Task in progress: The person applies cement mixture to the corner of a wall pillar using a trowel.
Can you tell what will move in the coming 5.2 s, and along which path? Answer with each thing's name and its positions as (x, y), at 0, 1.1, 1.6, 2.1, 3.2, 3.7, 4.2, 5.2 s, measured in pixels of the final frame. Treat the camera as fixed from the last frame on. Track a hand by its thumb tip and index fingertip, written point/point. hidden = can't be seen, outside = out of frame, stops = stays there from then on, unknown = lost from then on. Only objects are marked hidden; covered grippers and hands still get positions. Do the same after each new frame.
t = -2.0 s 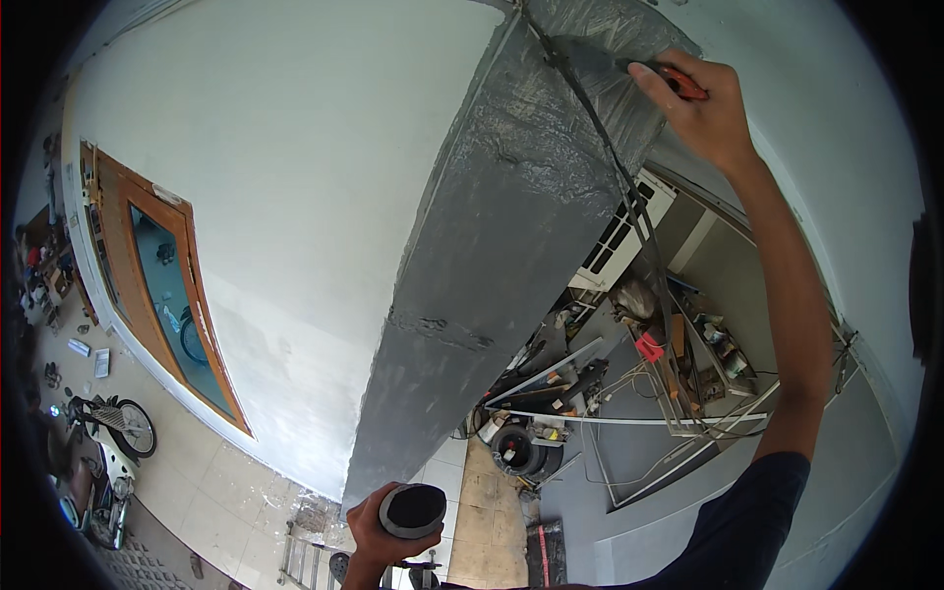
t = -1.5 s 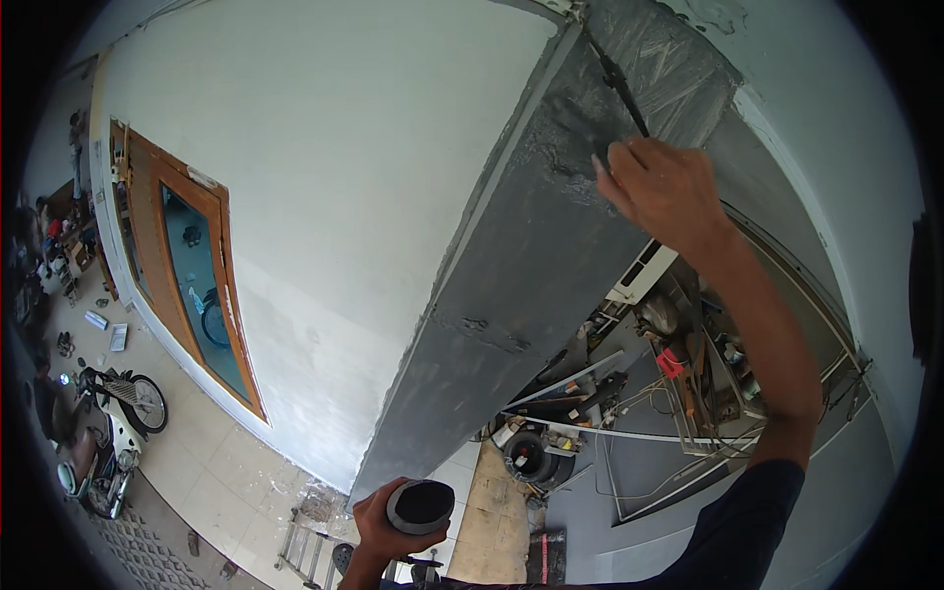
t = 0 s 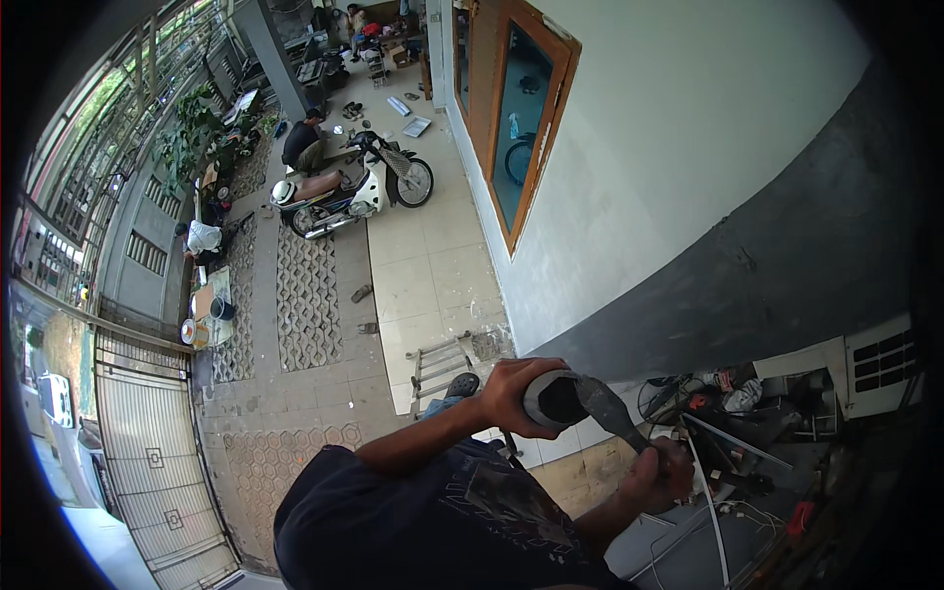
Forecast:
gray cut-off plastic container: (556, 400) (573, 450) (587, 478) (587, 489) (583, 476) (563, 459) (534, 438) (540, 441)
cement-coated brush with orange handle: (625, 428) (630, 473) (631, 506) (628, 510) (618, 485) (598, 469) (570, 444) (568, 450)
left hand: (556, 428)/(563, 366) (572, 469)/(588, 422) (581, 496)/(600, 455) (581, 508)/(597, 465) (580, 499)/(587, 450) (563, 479)/(560, 432) (539, 458)/(533, 412) (542, 460)/(540, 412)
right hand: (648, 451)/(652, 447) (640, 483)/(649, 493) (640, 515)/(643, 519) (637, 515)/(646, 524) (625, 489)/(638, 494) (602, 474)/(618, 475) (574, 448)/(588, 450) (569, 456)/(585, 459)

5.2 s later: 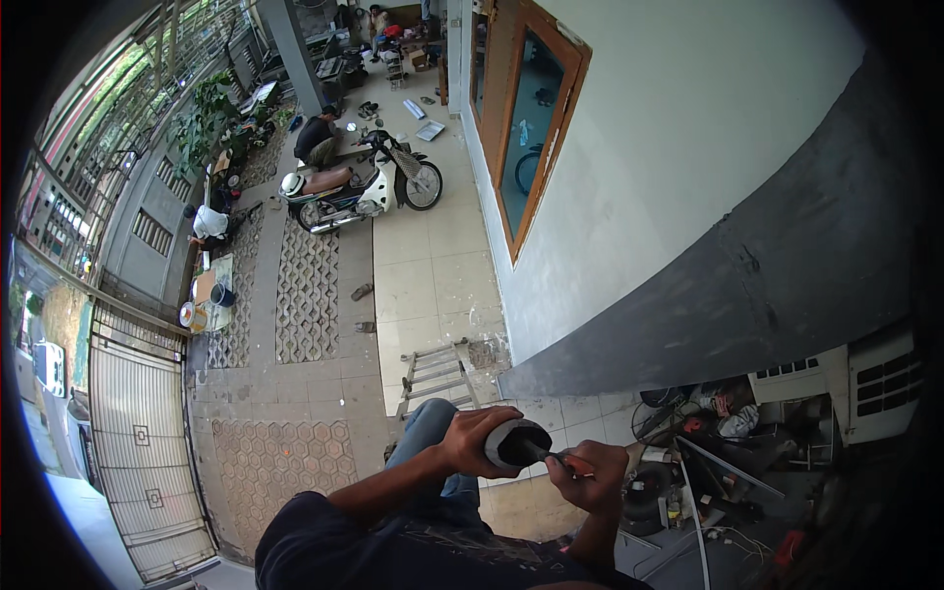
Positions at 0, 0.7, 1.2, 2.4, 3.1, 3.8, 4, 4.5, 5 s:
gray cut-off plastic container: (518, 444) (512, 465) (512, 462) (470, 431) (415, 400) (427, 379) (432, 377) (433, 350) (423, 349)
cement-coated brush with orange handle: (546, 456) (543, 477) (546, 472) (520, 430) (436, 390) (447, 375) (452, 374) (457, 349) (446, 350)
left hand: (519, 466)/(520, 413) (517, 483)/(520, 438) (511, 479)/(512, 434) (487, 451)/(475, 403) (435, 413)/(411, 365) (448, 386)/(420, 357) (450, 384)/(424, 355) (446, 353)/(429, 327) (437, 353)/(421, 327)
right hand: (546, 462)/(563, 467) (542, 486)/(560, 491) (545, 479)/(560, 480) (517, 440)/(540, 432) (484, 407)/(502, 397) (479, 453)/(501, 442) (481, 456)/(499, 445) (488, 467)/(501, 448) (482, 458)/(502, 444)

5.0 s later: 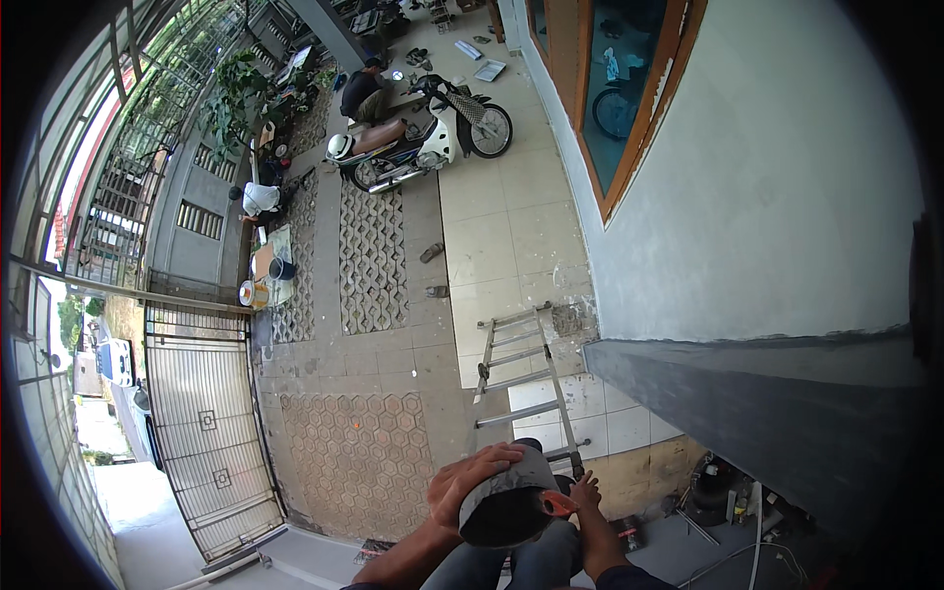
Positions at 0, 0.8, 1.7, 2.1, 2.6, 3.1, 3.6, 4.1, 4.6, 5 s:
gray cut-off plastic container: (507, 499) (507, 504) (492, 526) (476, 542) (462, 577) outside outside hidden hidden hidden
cement-coated brush with orange handle: (547, 503) (542, 509) (532, 525) (523, 537) (538, 575) hidden hidden hidden hidden hidden
left hand: (531, 500)/(504, 459) (543, 518)/(499, 466) (511, 517)/(483, 485) (510, 551)/(464, 497) (496, 576)/(441, 510) outside/(434, 576) outside unknown
right hand: (568, 488)/(592, 471) (571, 489)/(586, 481) (576, 489)/(592, 481) (592, 456)/(589, 453) outside unknown

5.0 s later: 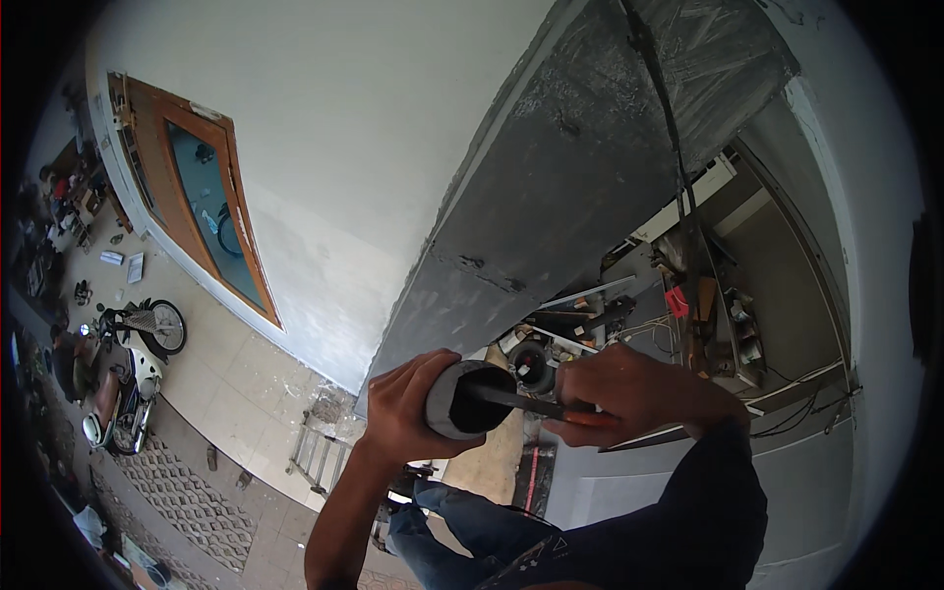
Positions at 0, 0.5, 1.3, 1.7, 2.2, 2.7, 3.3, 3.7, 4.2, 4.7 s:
gray cut-off plastic container: (470, 400) (506, 329) (522, 318) (540, 276) (456, 307) (430, 356) (450, 377) (458, 379) (461, 359) (479, 359)
cement-coated brush with orange handle: (540, 407) (605, 341) (623, 321) (731, 251) (788, 90) (789, 59) (748, 50) (742, 7) (731, 25) (712, 8)
left hand: (481, 424)/(456, 358) (508, 367)/(498, 281) (523, 355)/(518, 266) (552, 320)/(537, 238) (482, 338)/(451, 276) (453, 376)/(417, 327) (475, 395)/(438, 349) (482, 397)/(443, 348) (492, 388)/(449, 322) (506, 387)/(467, 324)
right hand: (551, 434)/(576, 407) (619, 372)/(659, 358) (661, 343)/(691, 330) (778, 288)/(792, 291) (783, 120)/(806, 142) (782, 79)/(810, 101) (747, 71)/(775, 88) (729, 20)/(762, 40) (724, 46)/(760, 70) (714, 43)/(740, 50)

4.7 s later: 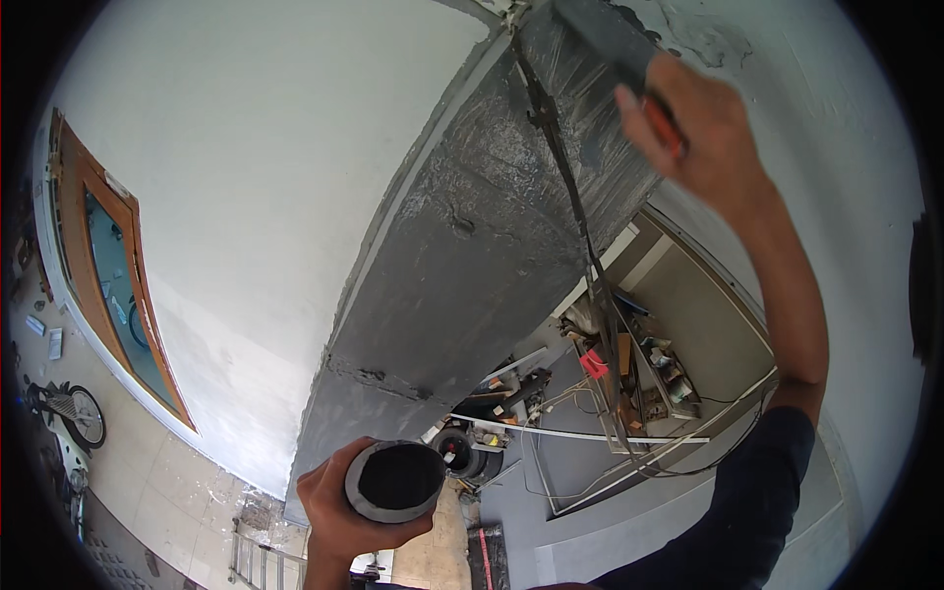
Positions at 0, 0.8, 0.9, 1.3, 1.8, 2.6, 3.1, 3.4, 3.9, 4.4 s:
gray cut-off plastic container: (395, 481) (375, 483) (381, 482) (388, 485) (394, 483) (393, 490) (384, 492) (380, 494) (388, 497) (381, 501)
cement-coated brush with orange handle: (622, 66) (649, 200) (706, 136) (646, 273) (637, 317) (713, 133) (671, 228) (580, 358) (573, 304) (546, 349)
left hand: (430, 506)/(375, 446) (410, 504)/(361, 449) (414, 504)/(365, 448) (422, 507)/(374, 452) (427, 503)/(381, 452) (427, 512)/(378, 459) (416, 513)/(368, 459) (413, 515)/(366, 463) stops
right hand: (622, 107)/(653, 110) (677, 228)/(704, 240) (714, 173)/(739, 190) (666, 292)/(694, 303) (661, 320)/(685, 336) (718, 157)/(746, 177) (669, 268)/(698, 285) (611, 393)/(648, 410) (583, 343)/(602, 356) (561, 381)/(586, 395)

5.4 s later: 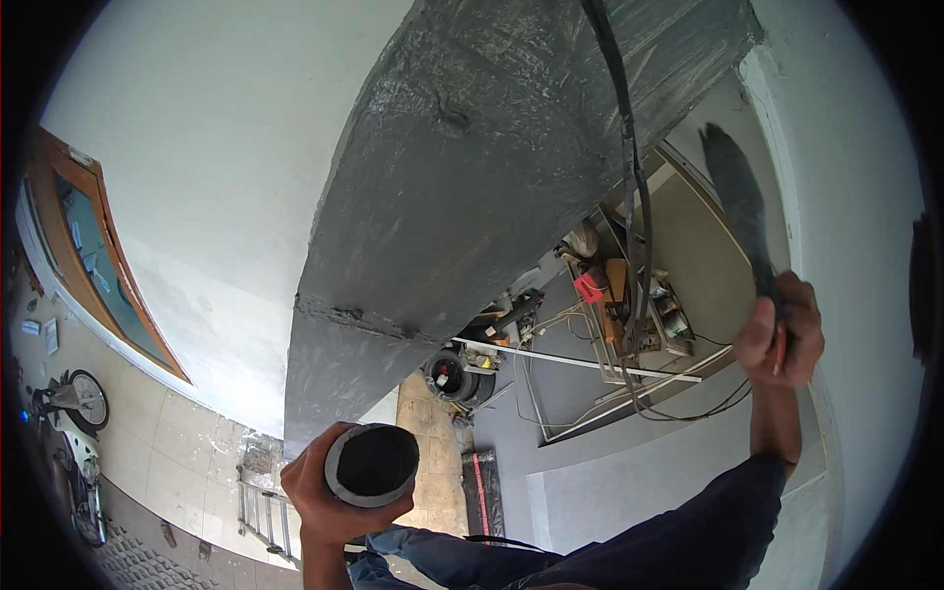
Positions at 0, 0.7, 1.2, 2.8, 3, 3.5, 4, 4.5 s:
gray cut-off plastic container: (372, 465) (391, 461) (405, 457) (412, 437) (408, 437) (397, 437) stops
cement-coated brush with orange handle: (752, 243) (744, 128) (769, 134) (791, 113) (684, 197) (699, 209) (708, 190) (649, 157)
left hand: (409, 483)/(354, 428) (430, 481)/(378, 425) (441, 478)/(391, 423) (448, 458)/(399, 406) (442, 457)/(395, 406) (432, 457)/(383, 408) (438, 457)/(391, 407) (431, 459)/(382, 409)
right hand: (743, 300)/(765, 316) (763, 158)/(790, 185) (774, 166)/(795, 191) (780, 138)/(808, 176) (719, 225)/(746, 247) (710, 245)/(734, 262) (734, 218)/(758, 242) (693, 175)/(734, 198)

